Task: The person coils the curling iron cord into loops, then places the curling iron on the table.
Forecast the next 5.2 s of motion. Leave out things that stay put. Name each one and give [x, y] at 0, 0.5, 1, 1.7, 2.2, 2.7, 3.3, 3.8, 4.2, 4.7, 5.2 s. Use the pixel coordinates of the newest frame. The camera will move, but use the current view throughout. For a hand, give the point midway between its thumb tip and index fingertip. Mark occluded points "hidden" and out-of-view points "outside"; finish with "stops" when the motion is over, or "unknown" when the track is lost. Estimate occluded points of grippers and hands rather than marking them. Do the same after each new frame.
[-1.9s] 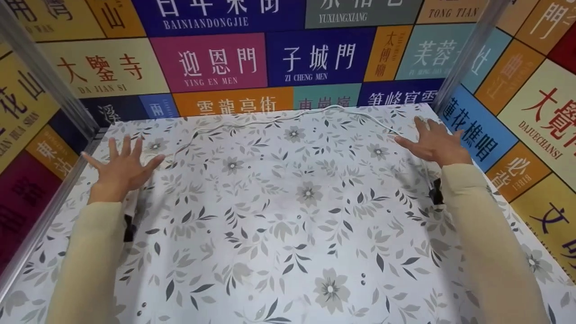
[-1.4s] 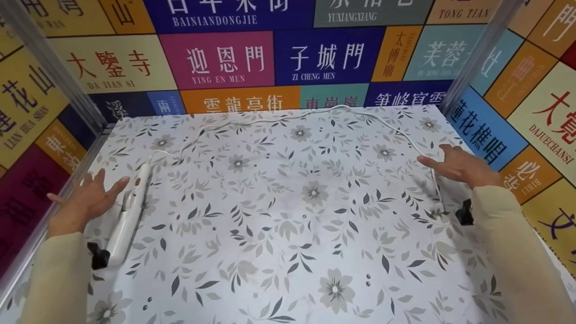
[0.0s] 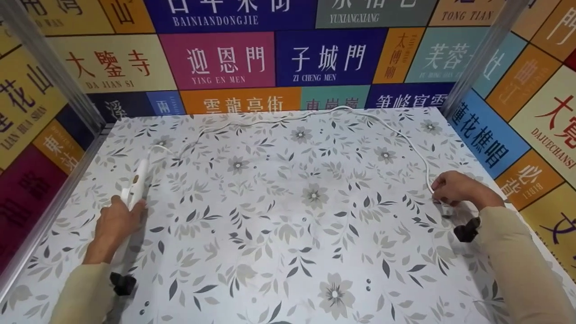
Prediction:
white curling iron with cord: [131, 200] [150, 192] [180, 184] [218, 183] [235, 163] [249, 159] [237, 157] [241, 161] [249, 169] [260, 186] [259, 181]
left hand: [139, 200] [159, 191] [188, 186] [226, 185] [244, 170] [256, 163] [248, 161] [250, 165] [258, 174] [263, 193] [265, 188]
right hand: [436, 189] [450, 167] [465, 158] [452, 161] [409, 138] [349, 135] [304, 156] [302, 169] [313, 168] [308, 165] [309, 163]

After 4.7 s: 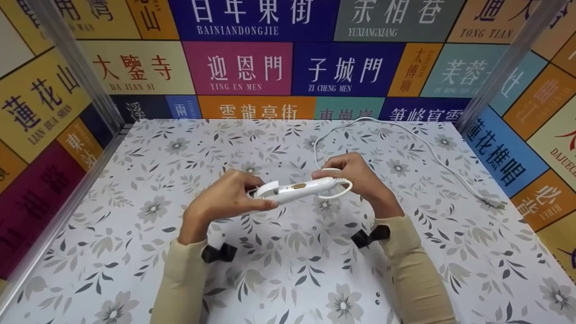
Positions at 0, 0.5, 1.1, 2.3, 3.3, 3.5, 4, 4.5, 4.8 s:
white curling iron with cord: [275, 193] [273, 187] [265, 178] [277, 198] [273, 175] [271, 175] [275, 180] [282, 189] [283, 194]
left hand: [277, 200] [279, 195] [274, 181] [283, 204] [281, 177] [279, 177] [283, 182] [289, 193] [290, 197]
right hand: [322, 174] [324, 172] [319, 187] [328, 169] [321, 173] [320, 175] [328, 175] [337, 171] [335, 171]

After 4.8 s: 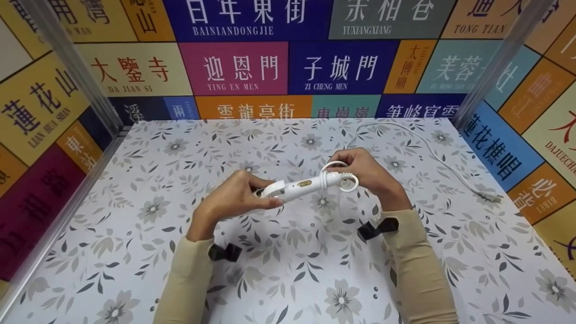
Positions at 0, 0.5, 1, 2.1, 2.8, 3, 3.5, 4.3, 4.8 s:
white curling iron with cord: [280, 191] [286, 194] [282, 179] [276, 171] [285, 186] [289, 191] [286, 190] [276, 168] [270, 163]
left hand: [287, 194] [293, 197] [287, 181] [285, 172] [293, 188] [296, 193] [294, 192] [285, 169] [280, 163]
right hand: [331, 168] [331, 165] [326, 161] [327, 164] [331, 158] [331, 160] [327, 164] [320, 163] [323, 170]

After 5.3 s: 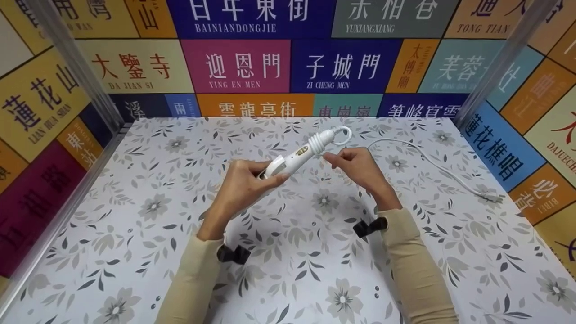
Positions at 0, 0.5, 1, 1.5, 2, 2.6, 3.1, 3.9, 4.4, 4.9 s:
white curling iron with cord: [281, 167] [289, 180] [292, 191] [289, 183] [283, 168] [278, 161] [279, 162] [291, 181] [294, 192] [295, 194]
left hand: [290, 168] [297, 181] [301, 195] [296, 185] [292, 169] [288, 162] [288, 162] [299, 182] [303, 194] [302, 197]
right hand: [335, 158] [338, 155] [340, 157] [333, 157] [328, 158] [324, 167] [332, 168] [336, 157] [335, 161] [330, 163]

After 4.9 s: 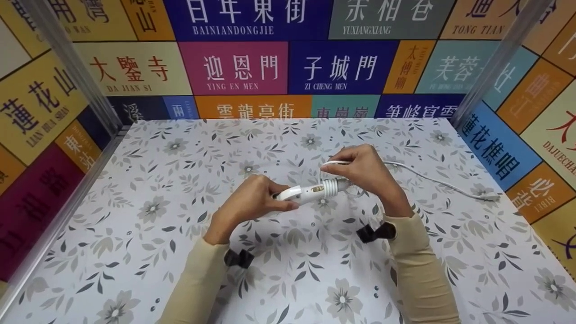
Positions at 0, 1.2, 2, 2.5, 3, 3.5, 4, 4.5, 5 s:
white curling iron with cord: [293, 194] [280, 171] [277, 168] [282, 171] [286, 190] [288, 197] [285, 187] [280, 175] [274, 168]
left hand: [301, 198] [288, 174] [288, 171] [291, 173] [293, 191] [294, 199] [292, 191] [287, 178] [283, 169]
right hand: [329, 164] [315, 161] [318, 170] [323, 170] [325, 171] [321, 169] [315, 166] [311, 162] [310, 164]

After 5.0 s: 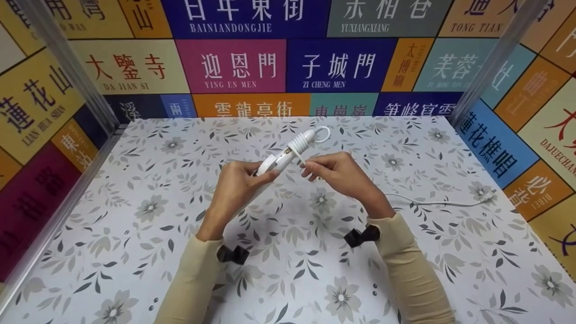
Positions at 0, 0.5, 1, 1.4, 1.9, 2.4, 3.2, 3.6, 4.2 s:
white curling iron with cord: [273, 167] [271, 163] [281, 175] [287, 193] [290, 196] [286, 183] [272, 164] stops
left hand: [281, 167] [282, 165] [290, 177] [295, 196] [297, 200] [293, 186] [282, 164] [282, 162] [285, 166]
right hand: [309, 162] [314, 169] [319, 166] [323, 167] [320, 169] [315, 162] [310, 162] [311, 163] [317, 166]

